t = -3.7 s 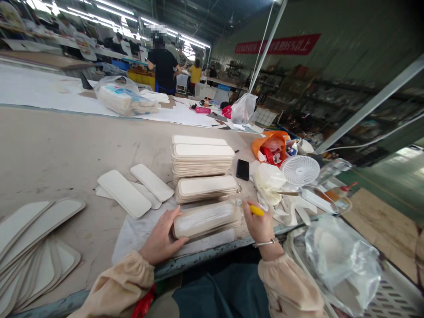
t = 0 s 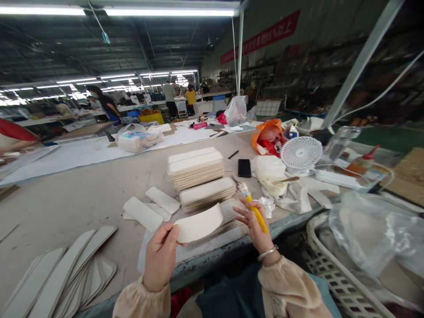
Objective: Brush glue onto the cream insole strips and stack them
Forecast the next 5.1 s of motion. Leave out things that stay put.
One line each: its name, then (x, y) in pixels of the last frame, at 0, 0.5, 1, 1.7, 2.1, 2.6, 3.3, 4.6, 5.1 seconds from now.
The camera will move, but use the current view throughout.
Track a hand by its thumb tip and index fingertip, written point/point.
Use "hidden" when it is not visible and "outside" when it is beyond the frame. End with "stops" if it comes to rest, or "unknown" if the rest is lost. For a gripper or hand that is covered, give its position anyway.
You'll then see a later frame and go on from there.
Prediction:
yellow-handled glue brush: (254, 209) (250, 208) (245, 206) (239, 206) (240, 206) (227, 222) (242, 206) (259, 206) (258, 208)
thin cream insole strip: (199, 226) (213, 224) (211, 216) (209, 219) (209, 219) (209, 221) (209, 220) (226, 241) (227, 244)
beige rounded backing strip: (225, 213) (225, 213) (225, 213) (225, 213) (225, 213) (225, 213) (209, 222) (225, 242) (226, 245)
left hand: (177, 228)/(180, 224) (188, 230)/(189, 228) (186, 224)/(184, 232) (185, 228)/(182, 235) (187, 229)/(183, 224) (187, 228)/(184, 225) (187, 229)/(184, 224) (216, 267)/(216, 264) (218, 273)/(218, 277)
right hand: (250, 211)/(250, 206) (242, 211)/(247, 208) (235, 202)/(244, 202) (231, 205)/(236, 204) (233, 208)/(234, 206) (220, 226)/(221, 223) (235, 207)/(237, 204) (245, 207)/(255, 205) (245, 207)/(255, 205)

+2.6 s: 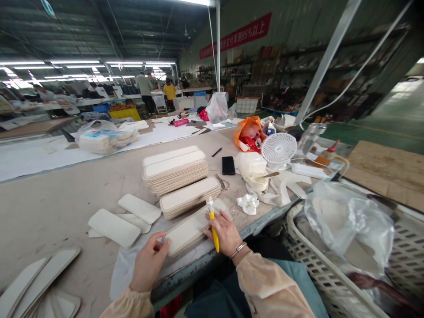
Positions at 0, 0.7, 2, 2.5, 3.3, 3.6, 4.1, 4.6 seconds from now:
yellow-handled glue brush: (213, 226) (228, 208) (244, 207) (244, 208) (241, 210) stops
thin cream insole strip: (194, 228) (193, 227) (212, 249) (213, 252) (212, 253) (213, 255) (213, 250) (213, 251)
beige rounded backing strip: (195, 231) (194, 229) (215, 253) (216, 256) (214, 256) (214, 258) (213, 254) (213, 255)
left hand: (169, 239)/(165, 236) (169, 241)/(166, 235) (204, 280)/(204, 274) (207, 286)/(206, 289) (206, 286)/(206, 286) (206, 289)/(208, 284) (203, 290)/(206, 280) (204, 288)/(206, 285)
right hand: (206, 231)/(207, 229) (221, 209)/(222, 206) (231, 209)/(241, 205) (231, 209)/(241, 206) (229, 210)/(237, 207) stops

